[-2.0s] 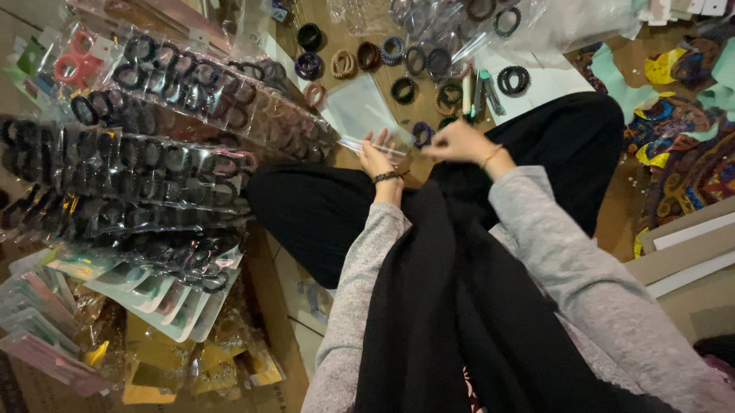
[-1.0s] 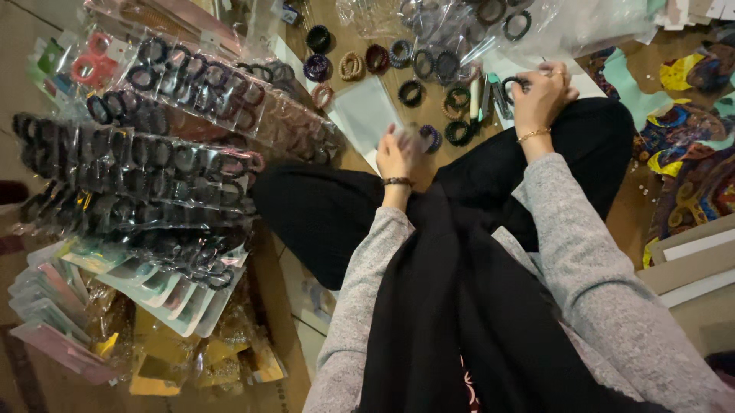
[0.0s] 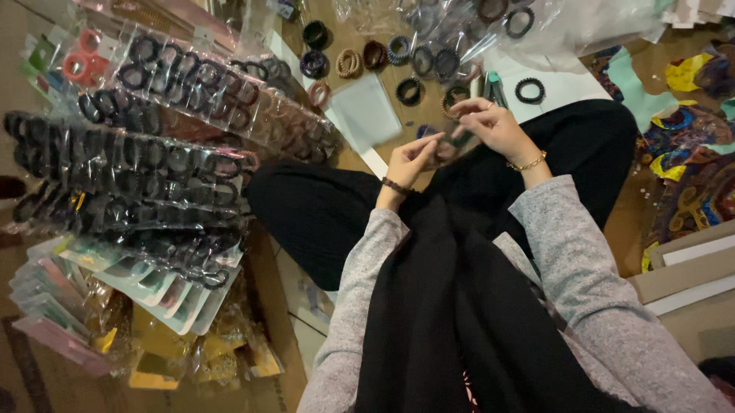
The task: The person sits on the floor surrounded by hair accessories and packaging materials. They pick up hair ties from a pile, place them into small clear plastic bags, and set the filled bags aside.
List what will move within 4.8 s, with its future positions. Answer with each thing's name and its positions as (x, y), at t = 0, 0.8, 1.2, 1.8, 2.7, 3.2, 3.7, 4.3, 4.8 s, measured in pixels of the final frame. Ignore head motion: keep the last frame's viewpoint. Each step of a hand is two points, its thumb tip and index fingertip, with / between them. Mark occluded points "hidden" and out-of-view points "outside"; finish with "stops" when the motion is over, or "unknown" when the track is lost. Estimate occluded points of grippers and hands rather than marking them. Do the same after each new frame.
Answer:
small clear plastic bag: (450, 140) (440, 133) (443, 129) (443, 138) (434, 122) (435, 120) (438, 127) stops
black spiral hair tie: (457, 134) (443, 127) (443, 128) (431, 150) (420, 141) (419, 142) (419, 144) (425, 151) (428, 147)
black spiral hair tie: (529, 91) (529, 91) (529, 91) (529, 91) (523, 72) (467, 91) (463, 100) (432, 115) (432, 119)
left hand: (438, 141)/(443, 133) (424, 134)/(427, 119) (422, 134)/(424, 121) (425, 133)/(428, 127) (412, 127)/(417, 118) (412, 124)/(415, 117) (414, 126)/(417, 117) (426, 134)/(428, 123) (424, 123)/(428, 121)
right hand: (458, 120)/(454, 131) (447, 128)/(450, 120) (455, 117)/(452, 110) (459, 113)/(441, 132) (530, 70)/(532, 66) (472, 91)/(472, 80) (466, 96)/(467, 87) (448, 115)/(439, 108) (451, 115)/(441, 108)

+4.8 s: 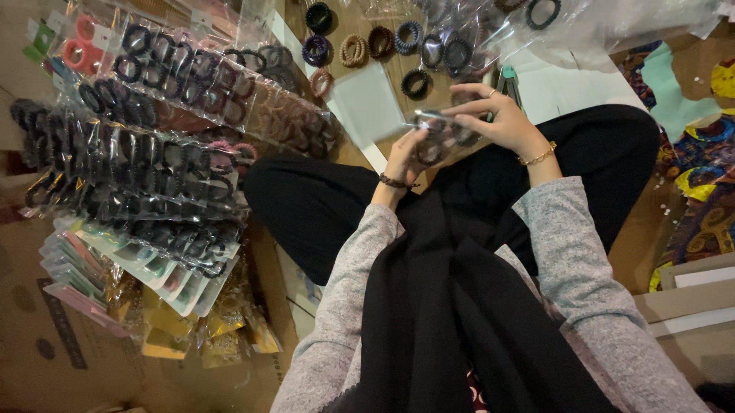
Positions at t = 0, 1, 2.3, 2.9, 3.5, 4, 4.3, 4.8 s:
small clear plastic bag: (442, 135) (437, 142) (444, 143) (446, 147) (445, 140) (444, 146) (429, 127) (441, 119)
black spiral hair tie: (430, 151) (426, 157) (434, 161) (432, 163) (427, 160) (431, 161) (428, 145) (453, 133)
black spiral hair tie: (433, 126) (421, 135) (422, 138) (420, 144) (418, 137) (415, 136) (403, 130) (425, 134)
left hand: (428, 125)/(434, 121) (411, 120)/(428, 111) (412, 122)/(431, 112) (414, 119)/(439, 113) (403, 118)/(432, 111) (423, 123)/(438, 113) (403, 116)/(414, 98) (399, 121)/(417, 109)
right hand: (456, 120)/(445, 111) (452, 128)/(436, 122) (470, 111)/(437, 145) (472, 103)/(441, 90) (473, 99)/(435, 98) (471, 101)/(442, 99) (446, 111)/(451, 94) (448, 112)/(449, 104)

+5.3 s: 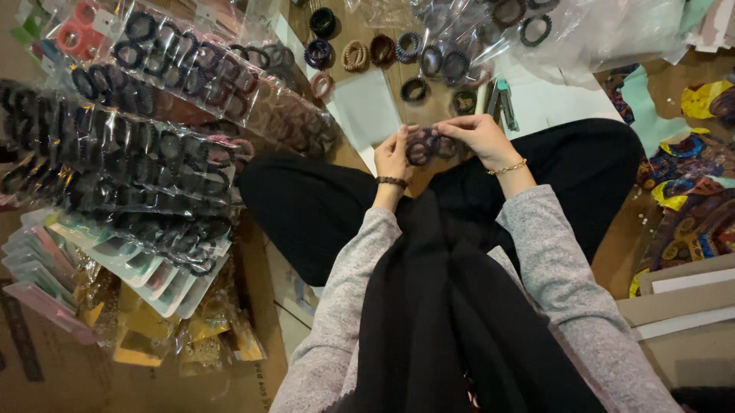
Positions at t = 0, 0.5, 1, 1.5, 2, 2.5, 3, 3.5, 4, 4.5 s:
small clear plastic bag: (432, 146) (435, 153) (431, 101) (428, 47) stops
black spiral hair tie: (444, 147) (445, 152) (439, 105) (432, 55) stops
black spiral hair tie: (419, 151) (419, 156) (419, 98) (419, 35) stops
small clear plastic bag: hidden hidden (364, 107) (364, 110) (430, 115) (417, 136) (414, 125) (387, 141) (454, 199) (456, 192)
left hand: (407, 124)/(418, 125) (403, 133)/(408, 133) (381, 133)/(389, 130) (403, 151)/(378, 127) (438, 145)/(436, 130) (400, 130)/(394, 121) (385, 122)/(397, 112) (376, 128)/(386, 128) (452, 173)/(457, 190) (452, 165)/(458, 184)
right hand: (437, 127)/(437, 123) (444, 133)/(447, 126) (537, 37)/(556, 29) (457, 77)/(455, 83) (452, 81)/(455, 64) (446, 100)/(439, 122) (432, 125)/(432, 123) (470, 92)/(467, 90) (473, 92)/(474, 91) (465, 77)/(476, 32)

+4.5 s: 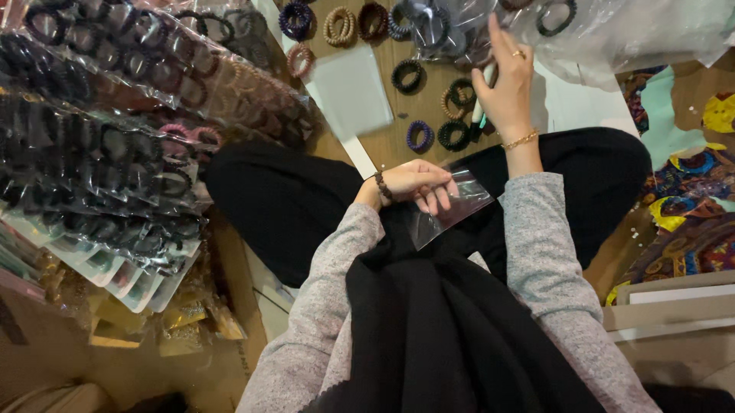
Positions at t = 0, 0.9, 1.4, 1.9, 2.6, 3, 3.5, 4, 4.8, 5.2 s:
small clear plastic bag: (434, 21) (434, 21) (434, 21) (434, 21) (466, 5) (447, 18) stops
black spiral hair tie: (433, 30) (433, 30) (433, 30) (445, 23) (465, 11) (455, 26) (444, 43) stops
black spiral hair tie: (425, 6) (425, 6) (425, 6) (425, 6) outside (439, 8) stops
small clear plastic bag: (452, 209) (447, 220) (446, 217) (446, 215) (447, 206) (445, 206) (429, 141) (427, 140) (421, 163) (424, 173)
blue-grey spiral hair tie: (403, 18) (403, 18) (403, 18) (403, 18) (403, 18) (403, 18) (486, 43) (468, 85) (420, 155) (417, 164)
left hand: (451, 176)/(456, 196) (457, 193)/(461, 212) (459, 193)/(462, 213) (463, 190)/(460, 216) (462, 185)/(461, 212) (462, 185)/(460, 211) (427, 139)/(451, 148) (426, 135)/(424, 123) (408, 151)/(419, 146) (411, 145)/(420, 138)
right hand: (476, 66)/(495, 16) (429, 125)/(434, 121) (435, 122)/(436, 119) (422, 62)/(417, 44) (448, 12)/(442, 25) (407, 37)/(400, 24) (505, 33)/(497, 24) (488, 79)/(481, 68) (431, 135)/(421, 140) (421, 163)/(420, 159)

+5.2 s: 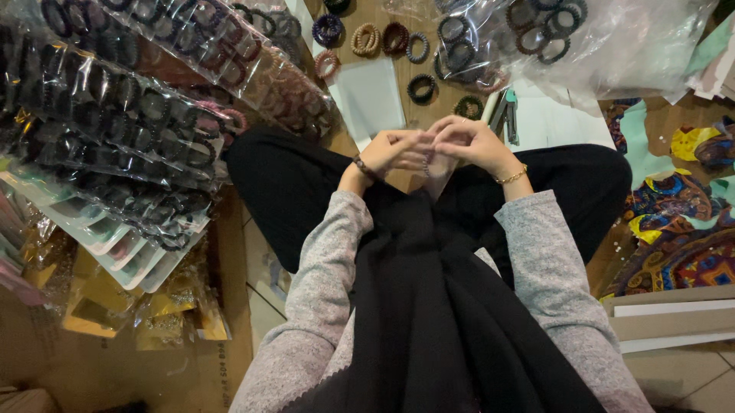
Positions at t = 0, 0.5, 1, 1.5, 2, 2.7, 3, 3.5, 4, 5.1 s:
small clear plastic bag: (436, 161) (431, 129) (433, 126) (438, 134) (432, 128) (384, 120) (393, 115) (412, 108) (424, 103) (430, 117)
blue-grey spiral hair tie: (430, 154) (427, 124) (423, 138) (419, 141) (412, 140) (375, 128) (379, 128) (392, 126) (401, 128) (412, 134)
blue-grey spiral hair tie: (417, 48) (417, 48) (417, 48) (417, 48) (417, 48) (417, 48) (418, 52) (461, 86) (467, 85) (437, 100)
left hand: (427, 133)/(433, 132) (411, 120)/(423, 104) (417, 126)/(426, 116) (416, 124)/(425, 113) (415, 126)/(422, 118) (366, 107)/(375, 107) (374, 110)/(383, 106) (391, 101)/(394, 107) (395, 105)/(406, 96) (409, 113)/(418, 105)
right hand: (435, 150)/(434, 147) (453, 118)/(441, 112) (455, 120)/(438, 120) (480, 106)/(451, 82) (467, 111)/(442, 81) (430, 67)/(436, 67) (416, 61)/(421, 54) (474, 89)/(472, 82) (483, 85)/(481, 73) (447, 105)/(454, 92)

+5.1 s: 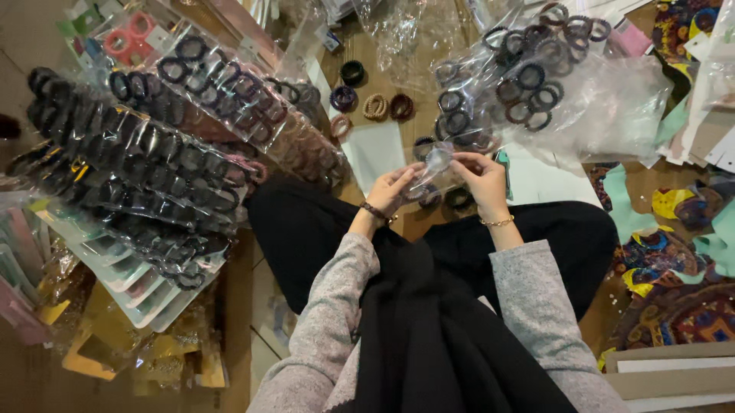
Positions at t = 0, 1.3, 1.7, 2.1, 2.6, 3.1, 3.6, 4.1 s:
small clear plastic bag: (432, 172) (435, 186) (431, 188) (433, 184) (427, 193) (425, 203) (420, 202) (419, 199)
blue-grey spiral hair tie: (416, 187) (416, 197) (414, 198) (420, 198) (413, 208) (408, 215) (407, 212) (408, 209)
blue-grey spiral hair tie: (438, 158) (421, 177) (417, 179) (414, 182) (407, 200) (405, 217) (404, 211) (402, 199)
left hand: (413, 169)/(421, 162) (420, 176)/(423, 176) (422, 176)/(424, 180) (423, 177)/(425, 179) (421, 187)/(415, 167) (417, 180)/(417, 173) (418, 175)/(417, 172) (402, 165)/(412, 162)
right hand: (447, 162)/(453, 152) (443, 177)/(434, 167) (441, 184)/(428, 169) (449, 180)/(433, 179) (462, 180)/(432, 180) (460, 187)/(432, 173) (463, 187)/(423, 191) (460, 184)/(420, 185)

